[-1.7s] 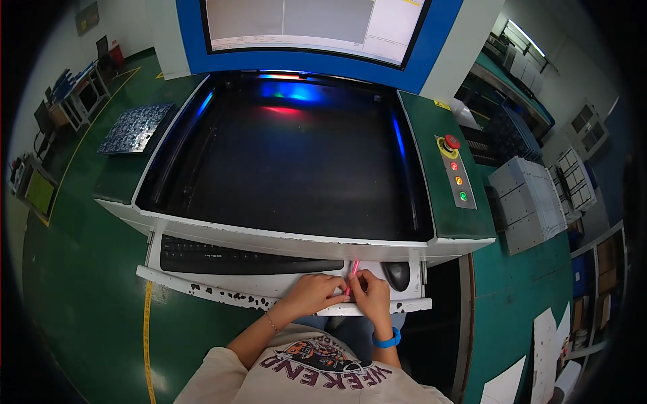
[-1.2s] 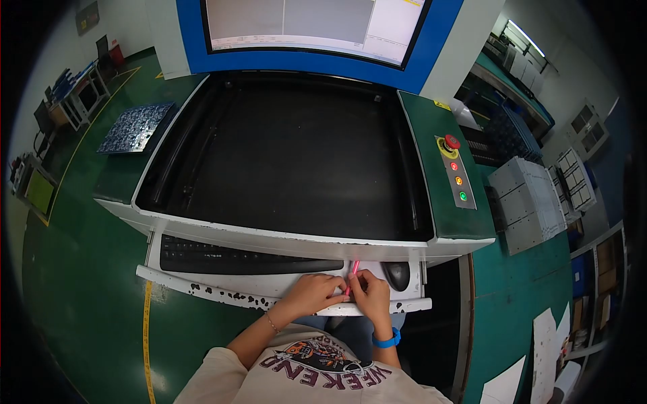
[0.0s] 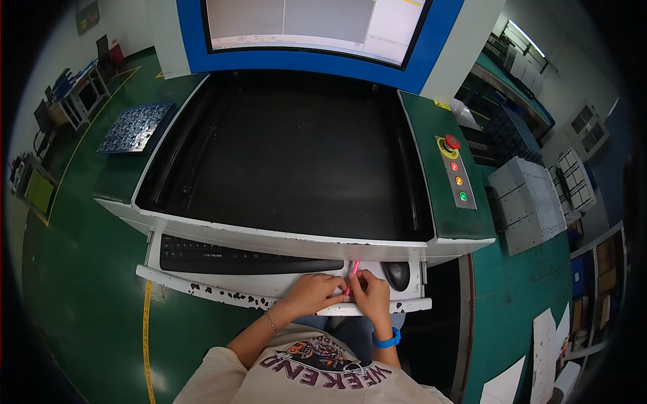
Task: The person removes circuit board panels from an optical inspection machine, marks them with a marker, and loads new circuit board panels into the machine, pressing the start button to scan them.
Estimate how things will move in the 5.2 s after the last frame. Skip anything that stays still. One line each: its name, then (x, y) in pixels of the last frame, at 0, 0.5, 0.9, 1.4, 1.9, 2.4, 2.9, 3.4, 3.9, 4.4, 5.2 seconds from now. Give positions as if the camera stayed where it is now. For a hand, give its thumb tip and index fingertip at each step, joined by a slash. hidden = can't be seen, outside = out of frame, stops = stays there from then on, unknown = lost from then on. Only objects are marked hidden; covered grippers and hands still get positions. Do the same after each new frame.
pink marker pen: (353, 277) (352, 277) (353, 277) (353, 277) (353, 277) (355, 276) (345, 275) (345, 275) (350, 275) (378, 300) (410, 323)
blue circuit board panel: hidden hidden hidden hidden hidden (221, 136) (221, 136) (221, 136) (221, 136) (337, 158) (358, 304)
right hand: (351, 275)/(355, 281) (351, 275)/(355, 281) (352, 274)/(355, 282) (352, 274)/(355, 282) (351, 275)/(355, 282) (352, 275)/(357, 283) (354, 273)/(364, 283) (349, 278)/(359, 283) (343, 277)/(353, 268) (373, 311)/(368, 297) (392, 308)/(399, 300)

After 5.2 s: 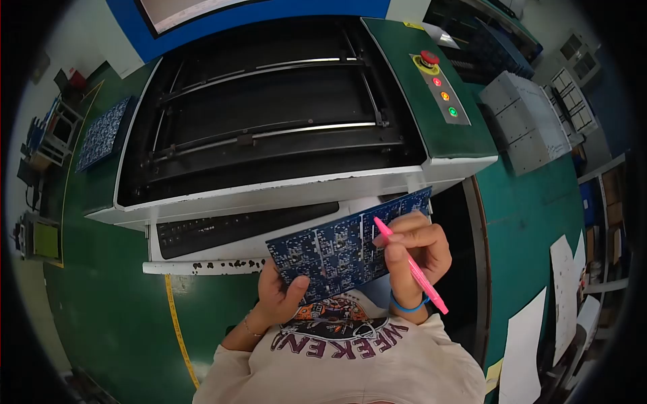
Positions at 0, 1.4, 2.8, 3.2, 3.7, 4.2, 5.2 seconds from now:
pink marker pen: (410, 265) (419, 262) (371, 234) (364, 228) (370, 225) (359, 221) (350, 221)
blue circuit board panel: (346, 248) (300, 207) (102, 137) stops
left hand: (301, 280)/(292, 248) (293, 283)/(306, 259) (228, 246)/(224, 250) (240, 239)/(236, 238) (343, 238)/(333, 241) (349, 244)/(337, 241) (346, 242)/(338, 240)
right hand: (386, 248)/(393, 237) (394, 228)/(409, 228) (353, 222)/(365, 225) (351, 227)/(359, 218) (359, 222)/(366, 216) (351, 227)/(360, 202) (351, 226)/(356, 214)

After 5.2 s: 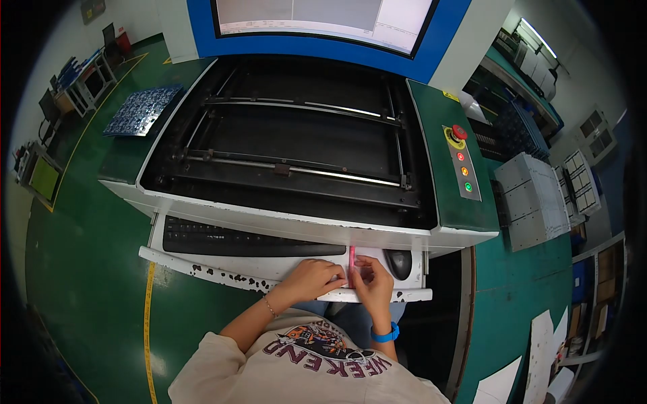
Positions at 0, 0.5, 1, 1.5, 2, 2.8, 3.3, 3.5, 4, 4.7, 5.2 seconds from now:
right hand: (352, 269)/(359, 259) (355, 269)/(361, 273) (357, 264)/(358, 268) (355, 266)/(358, 266) (355, 267)/(358, 267) (357, 267)/(358, 261) stops

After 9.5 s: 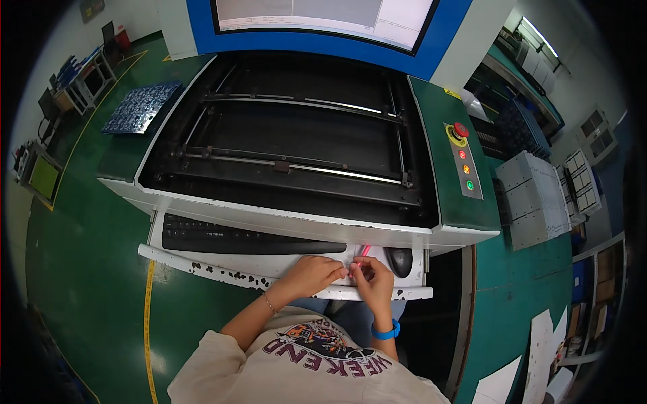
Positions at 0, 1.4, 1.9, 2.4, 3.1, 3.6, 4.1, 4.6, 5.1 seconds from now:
pink marker pen: (360, 262) (360, 262) (360, 262) (360, 262) (360, 261) (347, 254) stops
right hand: (353, 266)/(357, 261) (356, 265)/(358, 260) (355, 265)/(358, 260) (354, 266)/(357, 261) (354, 266)/(357, 261) (363, 263)/(366, 261) (428, 338)/(413, 326) outside outside

